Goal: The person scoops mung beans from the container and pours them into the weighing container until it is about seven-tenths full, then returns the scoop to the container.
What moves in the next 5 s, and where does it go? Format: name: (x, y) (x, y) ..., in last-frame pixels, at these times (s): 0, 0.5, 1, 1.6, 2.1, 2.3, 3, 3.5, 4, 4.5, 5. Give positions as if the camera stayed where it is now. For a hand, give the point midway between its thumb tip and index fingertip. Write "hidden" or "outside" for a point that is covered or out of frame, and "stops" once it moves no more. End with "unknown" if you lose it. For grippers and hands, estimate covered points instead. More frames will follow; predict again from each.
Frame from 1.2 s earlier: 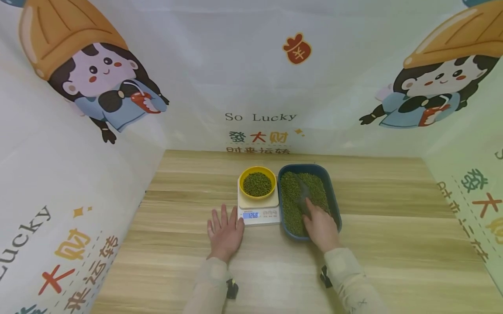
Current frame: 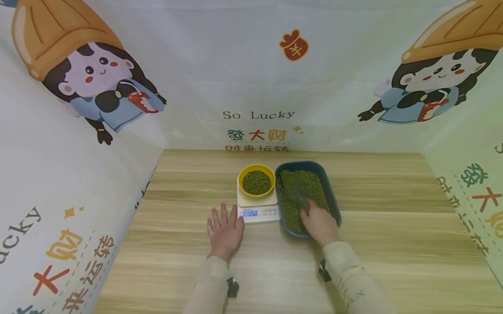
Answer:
translucent plastic scoop: (296, 189) (295, 188) (295, 185) (296, 183) (297, 181) (297, 180) (296, 181) (300, 175) (300, 158) (287, 162) (281, 175)
right hand: (295, 200) (295, 201) (296, 199) (297, 198) (297, 196) (297, 195) (296, 197) (301, 191) (304, 175) (296, 174) (293, 182)

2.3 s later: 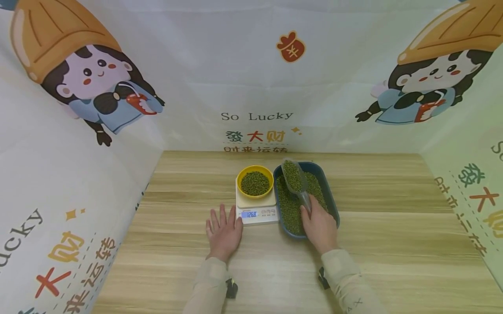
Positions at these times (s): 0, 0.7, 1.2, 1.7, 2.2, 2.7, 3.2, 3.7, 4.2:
translucent plastic scoop: (296, 181) (294, 182) (298, 176) (298, 159) (285, 163) (280, 175) stops
right hand: (296, 196) (295, 197) (299, 192) (302, 175) (294, 175) (291, 183) stops

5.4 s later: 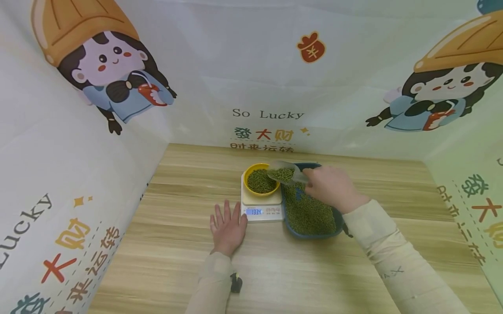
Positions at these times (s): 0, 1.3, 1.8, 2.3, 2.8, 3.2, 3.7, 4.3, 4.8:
translucent plastic scoop: (286, 174) (285, 172) (285, 172) (287, 172) (286, 171) (286, 170) (286, 167) (280, 162) (289, 163)
right hand: (299, 182) (296, 177) (296, 177) (299, 178) (299, 176) (299, 176) (295, 170) (289, 165) (298, 172)

